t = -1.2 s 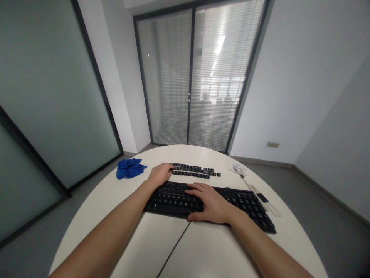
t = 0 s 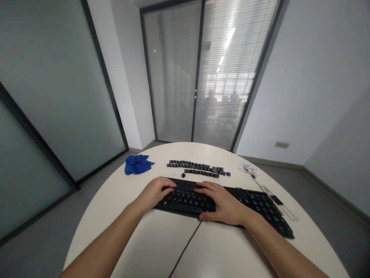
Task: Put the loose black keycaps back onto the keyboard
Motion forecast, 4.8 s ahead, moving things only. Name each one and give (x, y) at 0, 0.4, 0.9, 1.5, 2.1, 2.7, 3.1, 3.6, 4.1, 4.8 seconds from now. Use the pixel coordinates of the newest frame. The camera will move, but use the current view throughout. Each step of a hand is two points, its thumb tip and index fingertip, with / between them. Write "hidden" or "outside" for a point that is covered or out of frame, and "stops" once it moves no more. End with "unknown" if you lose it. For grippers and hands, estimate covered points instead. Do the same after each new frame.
black keycap: (183, 175) (183, 175) (183, 175) (183, 175) (183, 175) (183, 175) (185, 175) (184, 180) (179, 188) (179, 189)
left hand: (173, 189)/(177, 188) (172, 189)/(176, 184) (171, 189)/(176, 187) (172, 192)/(178, 191) (176, 190)/(175, 197) (180, 177)/(179, 174) (183, 177)/(183, 173) (181, 180)/(182, 179) (176, 189)/(180, 188) (176, 190)/(179, 189)

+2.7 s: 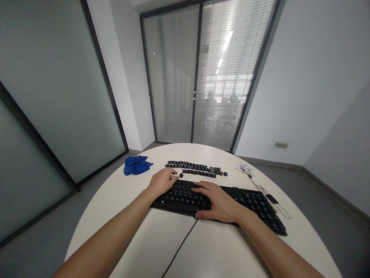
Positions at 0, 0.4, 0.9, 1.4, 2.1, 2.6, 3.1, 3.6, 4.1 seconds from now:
black keycap: (181, 175) (181, 175) (179, 179) (175, 187) (175, 188) (175, 188) (175, 189) hidden hidden
left hand: (177, 177)/(177, 174) (181, 176)/(181, 173) (179, 180)/(180, 179) (173, 189)/(177, 187) (174, 190)/(177, 189) (174, 189)/(177, 192) (177, 195)/(178, 193) (180, 198)/(178, 192) (177, 198)/(178, 184)

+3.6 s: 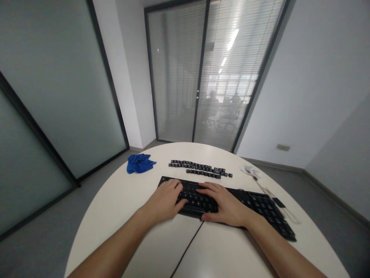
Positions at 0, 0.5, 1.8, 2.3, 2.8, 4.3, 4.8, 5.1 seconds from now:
black keycap: (188, 171) (188, 171) (186, 180) (185, 188) (185, 189) hidden hidden hidden
left hand: (186, 199)/(183, 193) (182, 198)/(183, 184) (178, 196)/(183, 184) stops
right hand: (203, 222)/(197, 192) (198, 198)/(195, 192) (186, 182)/(183, 179) (187, 192)/(183, 188) (186, 192)/(184, 192) (191, 179)/(188, 179) (193, 178)/(191, 180) (193, 178)/(191, 179)

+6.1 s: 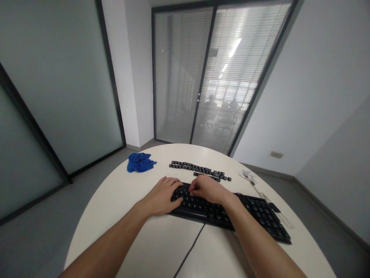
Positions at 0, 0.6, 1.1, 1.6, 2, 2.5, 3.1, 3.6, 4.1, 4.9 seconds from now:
black keycap: (195, 174) (195, 174) (195, 174) (195, 174) (196, 174) (194, 190) (193, 193) (194, 193) hidden hidden
black keycap: (199, 175) (199, 175) (199, 175) (199, 175) (199, 175) (199, 175) (199, 175) (199, 175) (200, 176) (198, 183)
right hand: (192, 194)/(189, 194) (192, 196)/(190, 192) (192, 195)/(188, 194) (201, 178)/(198, 175) (199, 175)/(195, 175) (197, 193)/(193, 190) (195, 194)/(191, 194) (195, 196)/(193, 195) (202, 180)/(199, 179) (200, 185)/(197, 183)

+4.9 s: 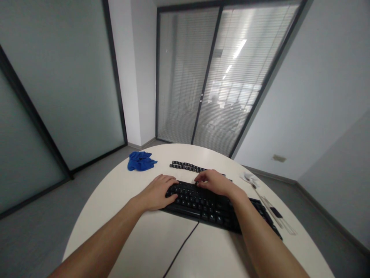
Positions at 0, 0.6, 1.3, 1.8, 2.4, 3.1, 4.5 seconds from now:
black keycap: (196, 183) (194, 192) (196, 193) (195, 192) (195, 193) (195, 193) hidden
right hand: (199, 185)/(195, 183) (200, 197)/(194, 195) (200, 196)/(194, 194) (198, 195)/(194, 193) (198, 196)/(193, 194) (198, 193)/(194, 193) (205, 180)/(200, 177)

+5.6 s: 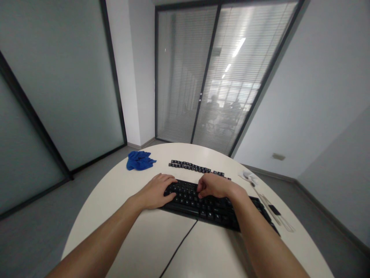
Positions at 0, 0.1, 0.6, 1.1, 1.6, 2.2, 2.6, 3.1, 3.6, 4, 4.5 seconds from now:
black keycap: hidden hidden hidden hidden hidden hidden hidden (205, 177) (204, 177) (204, 188) (204, 195)
right hand: (202, 198)/(198, 194) (202, 197)/(199, 194) (201, 197)/(198, 194) (202, 197)/(198, 194) (202, 199)/(198, 194) (202, 196)/(198, 194) (201, 196)/(197, 194) (210, 174)/(207, 174) (207, 179)/(203, 176) (207, 192)/(201, 187) (208, 201)/(202, 194)

